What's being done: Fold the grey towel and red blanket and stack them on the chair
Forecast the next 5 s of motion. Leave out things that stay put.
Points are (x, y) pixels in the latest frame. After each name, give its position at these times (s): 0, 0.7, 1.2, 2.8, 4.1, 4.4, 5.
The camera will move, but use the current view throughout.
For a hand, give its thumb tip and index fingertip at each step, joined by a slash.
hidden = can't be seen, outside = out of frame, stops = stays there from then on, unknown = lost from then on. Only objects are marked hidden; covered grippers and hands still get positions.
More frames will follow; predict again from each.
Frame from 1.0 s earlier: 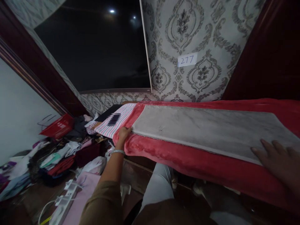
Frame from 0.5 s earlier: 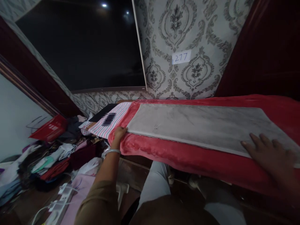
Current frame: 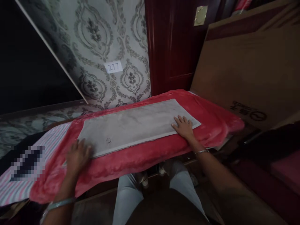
left hand: (94, 146)/(90, 140) (101, 146)/(99, 140) (101, 146)/(99, 140) unknown
right hand: (172, 125)/(174, 118) (195, 119)/(196, 119) (197, 122)/(197, 123) (193, 112)/(193, 114) (197, 124)/(196, 123) (199, 122)/(197, 120) (175, 131)/(172, 124)

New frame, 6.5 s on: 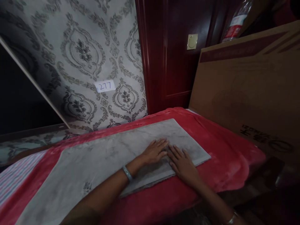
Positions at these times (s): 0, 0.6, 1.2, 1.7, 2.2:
left hand: (166, 154)/(169, 145) (153, 129)/(151, 124) (174, 130)/(176, 126) (176, 129)/(173, 125) (144, 139)/(145, 133)
right hand: (170, 162)/(165, 151) (170, 163)/(164, 152) (178, 158)/(176, 145) (179, 158)/(177, 146) (180, 159)/(178, 147)

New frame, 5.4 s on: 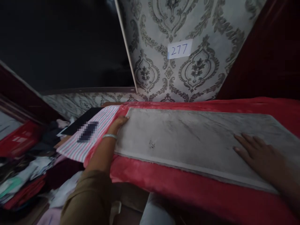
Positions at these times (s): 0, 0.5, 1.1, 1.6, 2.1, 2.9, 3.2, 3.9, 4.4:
right hand: (236, 148)/(234, 136) (237, 149)/(234, 136) (236, 147)/(235, 136) (233, 156)/(229, 144) (208, 170)/(200, 163) (206, 171)/(202, 166) (206, 168)/(202, 166) (251, 157)/(256, 145) (289, 161)/outside

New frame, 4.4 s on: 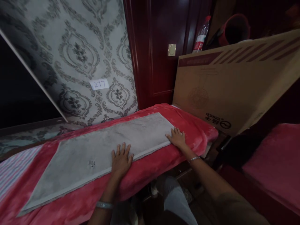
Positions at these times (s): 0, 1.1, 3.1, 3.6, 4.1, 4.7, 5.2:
left hand: (130, 155)/(129, 145) (129, 155)/(128, 146) (44, 206)/(32, 205) (36, 201)/(32, 206) (30, 202)/(29, 203) (70, 175)/(58, 172) (52, 193)/(48, 184)
right hand: (166, 134)/(171, 129) (156, 127)/(157, 122) unknown

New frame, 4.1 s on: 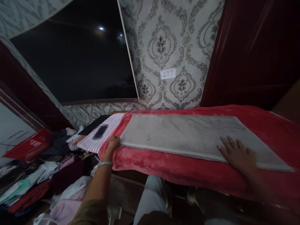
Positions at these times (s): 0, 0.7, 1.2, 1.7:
left hand: (121, 137)/(120, 138) (136, 134)/(131, 129) (128, 139)/(126, 133) (123, 142)/(127, 137)
right hand: (220, 146)/(222, 138) (219, 146)/(221, 138) (224, 150)/(225, 142) (251, 161)/(243, 148)

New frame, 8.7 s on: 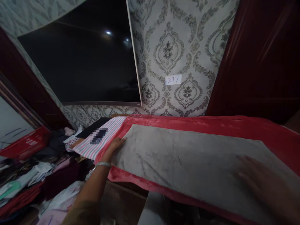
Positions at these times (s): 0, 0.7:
left hand: (125, 138)/(122, 144) (135, 128)/(133, 125)
right hand: (234, 172)/(230, 156) (210, 159)/(208, 150)

